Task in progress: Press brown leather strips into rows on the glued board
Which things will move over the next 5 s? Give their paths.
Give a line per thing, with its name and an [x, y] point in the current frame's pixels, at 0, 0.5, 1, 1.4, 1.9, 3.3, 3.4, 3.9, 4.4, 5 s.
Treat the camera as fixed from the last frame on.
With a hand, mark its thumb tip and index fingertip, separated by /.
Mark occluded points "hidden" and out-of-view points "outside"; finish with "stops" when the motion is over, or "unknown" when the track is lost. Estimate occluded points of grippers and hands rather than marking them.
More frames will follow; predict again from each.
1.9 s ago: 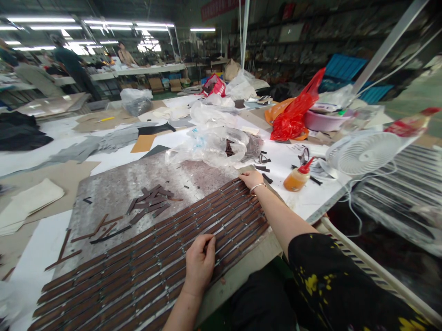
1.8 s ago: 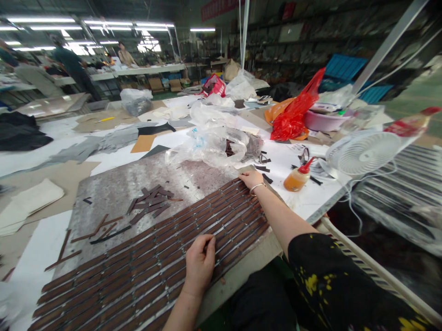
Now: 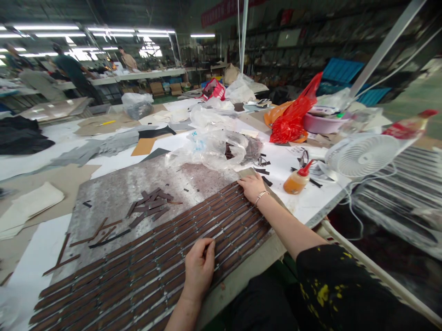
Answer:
short brown leather strip: hidden hidden hidden hidden [158, 256] outside outside [43, 285] hidden hidden
left hand: [213, 245]/[215, 244] [213, 244]/[215, 243] [214, 244]/[215, 244] [213, 243]/[212, 244] [140, 250]/[161, 244] outside outside [53, 277]/[57, 274] unknown
right hand: [244, 186]/[238, 184] [242, 189]/[233, 185] [238, 189]/[234, 187] [232, 200]/[232, 187] [244, 242]/[237, 221] outside outside outside outside outside

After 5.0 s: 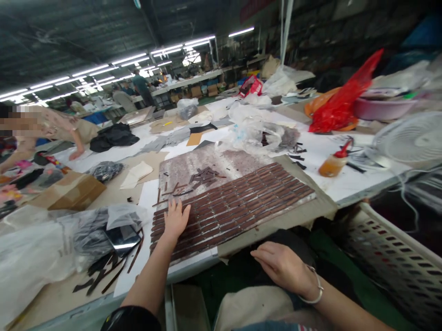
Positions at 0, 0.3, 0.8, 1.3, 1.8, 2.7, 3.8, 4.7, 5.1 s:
left hand: [192, 206]/[183, 199] [219, 200]/[211, 190] [261, 175]/[252, 165] [290, 172]/[280, 164] [311, 182]/[297, 173] [188, 201]/[178, 194] [194, 234]/[187, 221] [186, 205]/[174, 199] [176, 209]/[165, 204]
right hand: [261, 258]/[251, 255] [263, 257]/[254, 254] [264, 261]/[258, 257] [266, 261]/[258, 255] [274, 263]/[273, 267] [266, 265]/[256, 259] [261, 261]/[252, 259] stops

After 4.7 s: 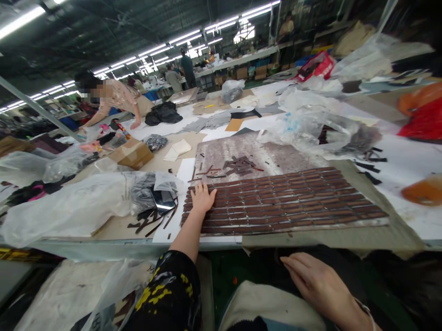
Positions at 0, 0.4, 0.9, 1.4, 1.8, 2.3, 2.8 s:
left hand: [218, 187]/[207, 179] [208, 189]/[198, 182] [205, 202]/[197, 193] [270, 191]/[259, 177] [292, 184]/[280, 170] [326, 186]/[310, 172] [357, 184]/[342, 171]
right hand: [291, 268]/[281, 259] [290, 266]/[279, 259] [289, 268]/[280, 260] [294, 266]/[288, 267] [293, 269]/[291, 270] [296, 272]/[296, 272] unknown

